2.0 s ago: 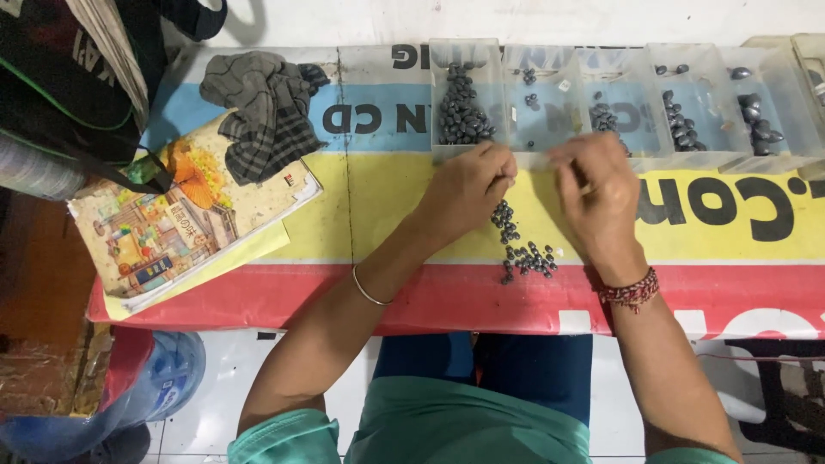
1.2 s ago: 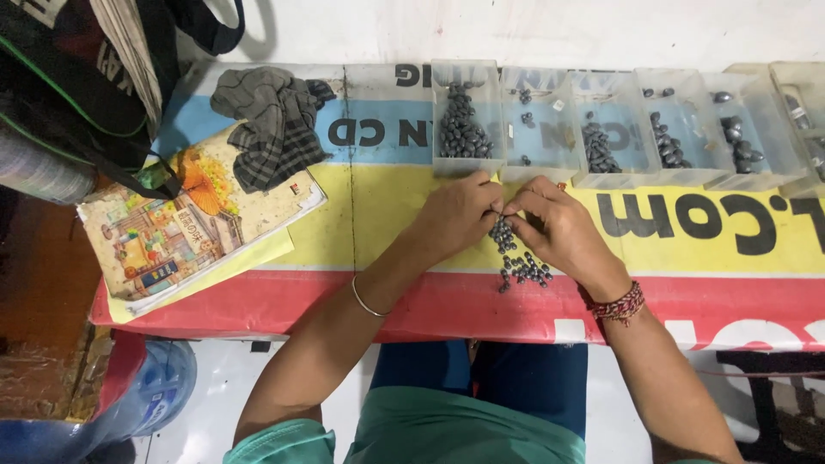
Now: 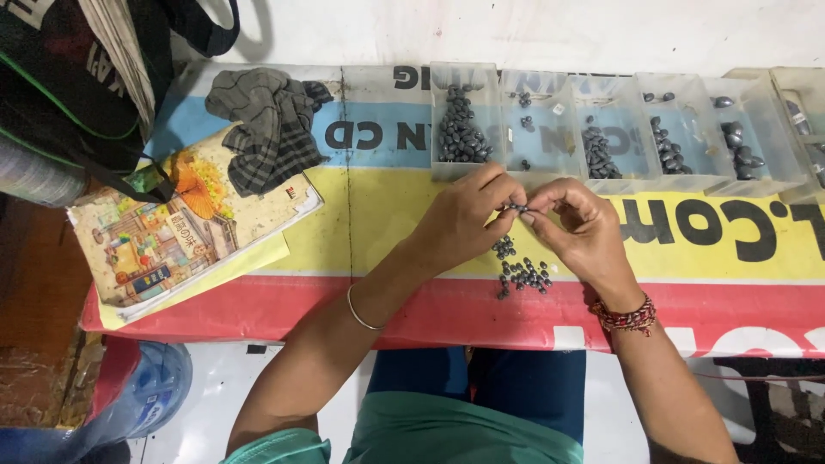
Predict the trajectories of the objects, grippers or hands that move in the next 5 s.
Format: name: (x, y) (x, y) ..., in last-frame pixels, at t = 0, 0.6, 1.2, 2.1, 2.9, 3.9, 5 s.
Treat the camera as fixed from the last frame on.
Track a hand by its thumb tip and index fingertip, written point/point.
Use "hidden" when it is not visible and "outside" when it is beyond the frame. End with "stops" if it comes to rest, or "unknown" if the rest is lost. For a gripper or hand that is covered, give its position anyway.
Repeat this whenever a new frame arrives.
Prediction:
left hand: (513, 207)/(516, 202) (507, 197)/(506, 200) (515, 203)/(523, 183) (500, 178)/(494, 177) (445, 183)/(446, 189) (450, 191)/(453, 191) (527, 213)/(535, 202)
right hand: (522, 217)/(528, 206) (520, 231)/(519, 221) (524, 210)/(527, 206) (515, 202)/(509, 196) (520, 213)/(519, 212) (533, 210)/(530, 192) (542, 221)/(549, 197)

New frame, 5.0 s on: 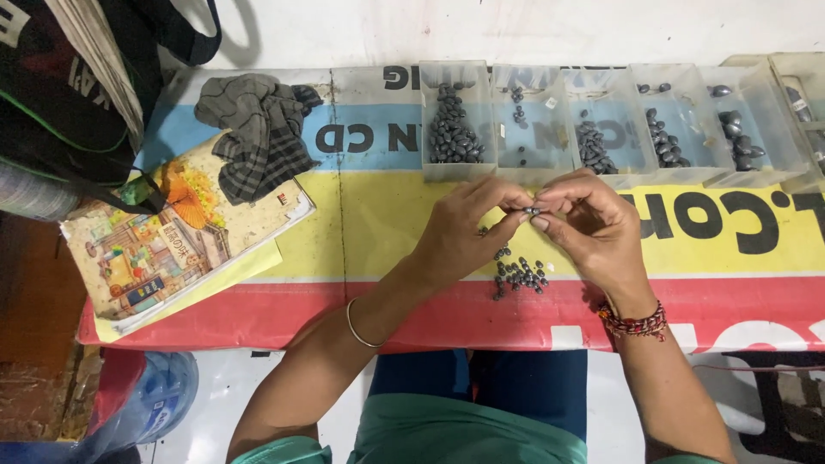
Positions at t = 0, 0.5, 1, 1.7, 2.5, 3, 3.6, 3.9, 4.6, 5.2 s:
left hand: (520, 214)/(527, 203) (523, 205)/(531, 194) (522, 204)/(530, 198) (524, 205)/(524, 199) (485, 226)/(484, 227) (482, 226)/(479, 228) (512, 205)/(512, 193) (515, 202)/(517, 193) (514, 203)/(521, 192) (516, 206)/(523, 183)
right hand: (535, 221)/(542, 197) (540, 217)/(550, 191) (531, 215)/(543, 197) (526, 206)/(529, 198) (499, 228)/(494, 225) (500, 230)/(496, 225) (525, 210)/(528, 200) (531, 207)/(534, 199) (532, 205)/(532, 198) (520, 210)/(525, 200)

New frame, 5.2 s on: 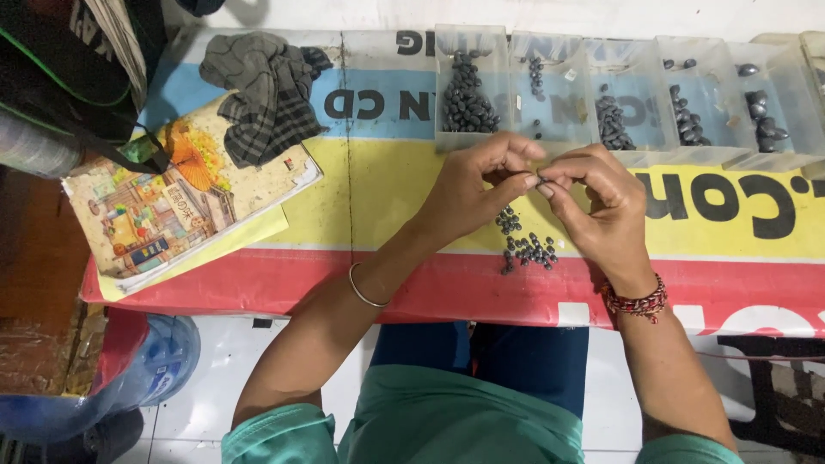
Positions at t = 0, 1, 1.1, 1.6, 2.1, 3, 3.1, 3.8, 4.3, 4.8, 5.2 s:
small dark oval bead: hidden hidden hidden (515, 196) (538, 181) (541, 179) (541, 178) (543, 179) hidden hidden hidden
left hand: (532, 176)/(541, 152) (487, 206)/(489, 205) (484, 204)/(489, 205) (500, 195)/(494, 195) (525, 179)/(529, 174) (524, 173)/(535, 171) (524, 171)/(535, 172) (527, 174)/(531, 174) (473, 137)/(473, 139) (487, 154)/(483, 169) (502, 164)/(491, 166)
right hand: (537, 181)/(542, 171) (512, 208)/(505, 203) (512, 211)/(505, 204) (519, 201)/(512, 192) (536, 188)/(538, 166) (532, 181)/(543, 173) (533, 181)/(543, 174) (534, 176)/(535, 169) (557, 119)/(577, 107) (504, 204)/(500, 200) (501, 214)/(502, 206)

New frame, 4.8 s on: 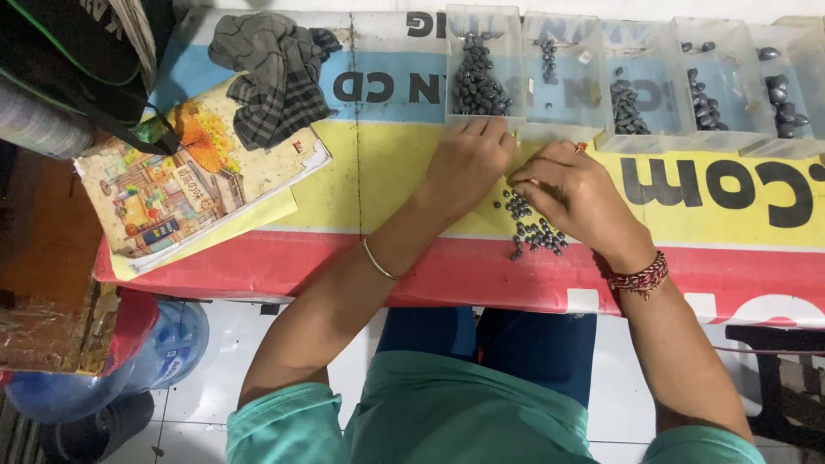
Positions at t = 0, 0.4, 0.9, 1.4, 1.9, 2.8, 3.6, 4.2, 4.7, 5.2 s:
small dark oval bead: hidden hidden (542, 161) (561, 151) (559, 154) (558, 156) (548, 158) hidden hidden hidden
left hand: (498, 138)/(494, 153) (513, 148)/(502, 151) (510, 139)/(506, 149) (541, 154)/(542, 142) (549, 158)/(551, 140) (549, 157)/(553, 137) (546, 156)/(548, 127) (514, 187)/(516, 188) (513, 188)/(507, 187) (546, 161)/(547, 157)
right hand: (515, 188)/(511, 183) (511, 199)/(512, 190) (543, 169)/(542, 153) (560, 158)/(565, 136) (556, 159)/(566, 144) (556, 159)/(564, 149) (546, 159)/(551, 150) (546, 161)/(543, 164) (533, 204)/(529, 195) (560, 171)/(563, 157)

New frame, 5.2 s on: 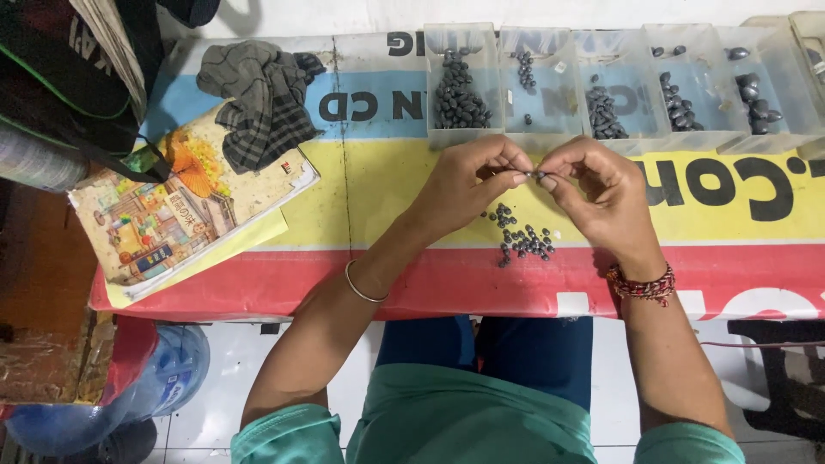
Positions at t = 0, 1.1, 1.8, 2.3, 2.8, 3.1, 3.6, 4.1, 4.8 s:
small dark oval bead: (531, 174) (533, 167) (533, 164) (530, 157) (528, 158) hidden hidden hidden hidden
small dark oval bead: (540, 174) (543, 165) (540, 166) (535, 161) (532, 163) (533, 164) (550, 122) hidden hidden
left hand: (525, 171)/(526, 167) (526, 168)/(536, 159) (525, 161)/(535, 154) (520, 155)/(531, 151) (519, 151)/(530, 153) (523, 157)/(532, 158) (524, 149)/(544, 117) (482, 213)/(482, 208) (504, 182)/(509, 183)
right hand: (539, 179)/(541, 166) (550, 162)/(543, 157) (548, 162)/(541, 167) (543, 162)/(545, 157) (538, 164)/(537, 151) (530, 165)/(526, 155) (564, 118)/(558, 121) (512, 207)/(498, 202) (522, 200)/(515, 184)

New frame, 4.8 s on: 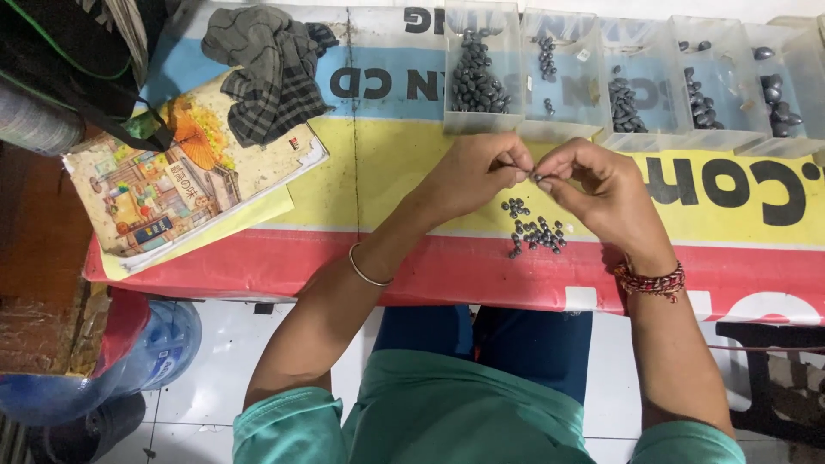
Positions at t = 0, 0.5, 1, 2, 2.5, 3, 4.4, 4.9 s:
small dark oval bead: (530, 174) (539, 160) (543, 158) hidden hidden hidden hidden hidden
small dark oval bead: (539, 178) (552, 162) (556, 160) hidden hidden hidden hidden hidden
left hand: (523, 171)/(527, 172) (532, 160)/(540, 155) (535, 156)/(546, 153) (507, 168)/(507, 181) (512, 208)/(510, 202) (510, 213)/(508, 200) (535, 166)/(536, 159) (542, 156)/(553, 146)
right hand: (540, 190)/(535, 174) (548, 168)/(554, 150) (555, 163)/(562, 153) (584, 139)/(579, 151) unknown

